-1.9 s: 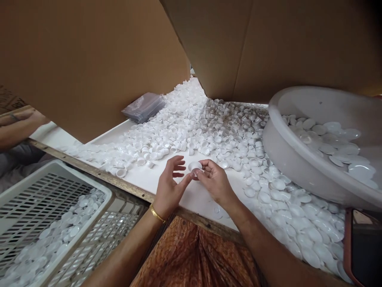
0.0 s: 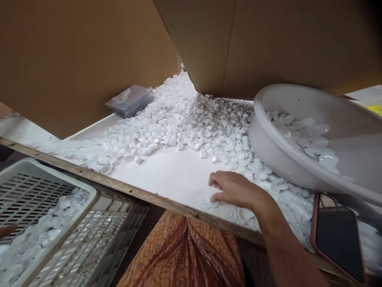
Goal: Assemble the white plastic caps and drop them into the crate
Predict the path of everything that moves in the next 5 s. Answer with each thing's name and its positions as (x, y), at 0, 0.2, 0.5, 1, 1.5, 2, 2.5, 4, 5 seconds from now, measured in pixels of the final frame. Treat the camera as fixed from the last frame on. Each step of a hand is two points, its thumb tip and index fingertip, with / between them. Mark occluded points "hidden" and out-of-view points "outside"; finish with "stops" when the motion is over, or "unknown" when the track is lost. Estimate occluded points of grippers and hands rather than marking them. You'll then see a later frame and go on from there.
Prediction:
white plastic disc: (214, 203) (210, 200) (188, 175) (178, 176) (181, 169) (181, 164) (184, 164) hidden hidden
white plastic cap: hidden hidden (134, 160) (175, 175) (179, 168) (181, 165) (184, 165) hidden hidden
right hand: (213, 198)/(211, 188) (218, 206)/(213, 200) (186, 174)/(192, 176) (177, 175)/(180, 171) (183, 166)/(185, 162) (184, 166)/(185, 158) (188, 171)/(185, 157) (205, 182)/(206, 179) (196, 165)/(193, 161)

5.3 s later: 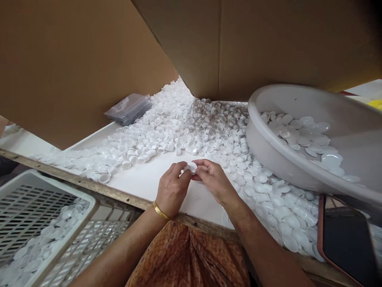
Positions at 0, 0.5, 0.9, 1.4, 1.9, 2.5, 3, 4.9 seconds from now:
left hand: (190, 174)/(192, 174) (192, 173)/(189, 164) (194, 174)/(187, 174) (196, 172)/(185, 178) (203, 175)/(192, 171) (200, 172)/(192, 173) (195, 171)/(192, 169) unknown
right hand: (193, 168)/(192, 163) (193, 171)/(192, 164) (194, 173)/(190, 167) (193, 175)/(190, 170) (197, 166)/(198, 163) (196, 167)/(196, 164) (197, 169)/(194, 161) (239, 183)/(237, 184)

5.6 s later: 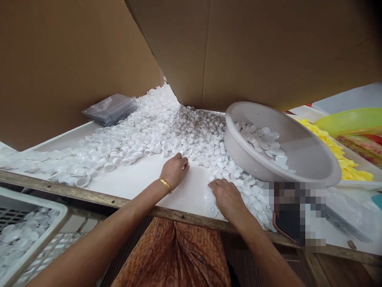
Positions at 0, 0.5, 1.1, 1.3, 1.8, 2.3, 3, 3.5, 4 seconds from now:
white plastic cap: (187, 164) (169, 175) (167, 168) (174, 162) (170, 162) (172, 163) (177, 161) hidden hidden
white plastic disc: (211, 186) (202, 183) (171, 167) (176, 161) (172, 161) (173, 162) (178, 161) hidden hidden
left hand: (186, 166)/(186, 169) (169, 177)/(169, 180) (169, 172)/(170, 174) (174, 168)/(175, 170) (171, 164)/(172, 164) (171, 166)/(173, 170) (176, 166)/(176, 171) unknown
right hand: (215, 191)/(211, 191) (200, 181)/(198, 179) (171, 167)/(168, 164) (173, 163)/(172, 160) (172, 165)/(170, 158) (175, 166)/(171, 160) (178, 164)/(175, 161) (194, 167)/(190, 161) (204, 205)/(203, 201)

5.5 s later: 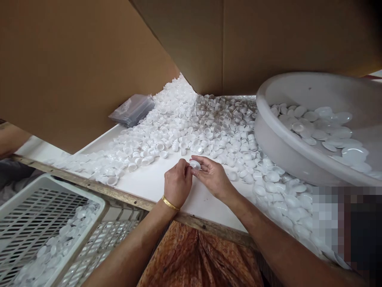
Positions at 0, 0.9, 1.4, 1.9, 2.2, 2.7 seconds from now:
white plastic cap: (195, 164) (200, 165) (169, 167) hidden hidden hidden
white plastic disc: hidden hidden hidden (237, 206) (208, 182) (191, 168)
white plastic cap: hidden hidden hidden hidden (146, 166) (187, 166)
left hand: (188, 168)/(189, 169) (199, 168)/(202, 166) (170, 169)/(173, 168) (76, 194)/(79, 197) (148, 166)/(151, 163) (186, 170)/(188, 171)
right hand: (192, 170)/(190, 157) (203, 172)/(198, 157) (196, 177)/(191, 152) (240, 209)/(236, 206) (205, 186)/(204, 184) (193, 173)/(190, 166)

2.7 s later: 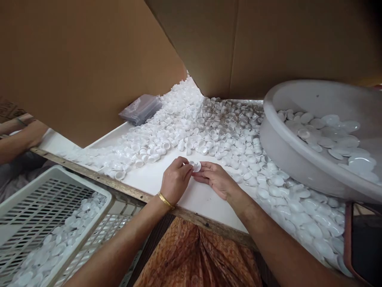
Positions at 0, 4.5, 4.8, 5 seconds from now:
right hand: (197, 172)/(195, 165) (265, 139)/(273, 116) (269, 136)/(272, 122) unknown

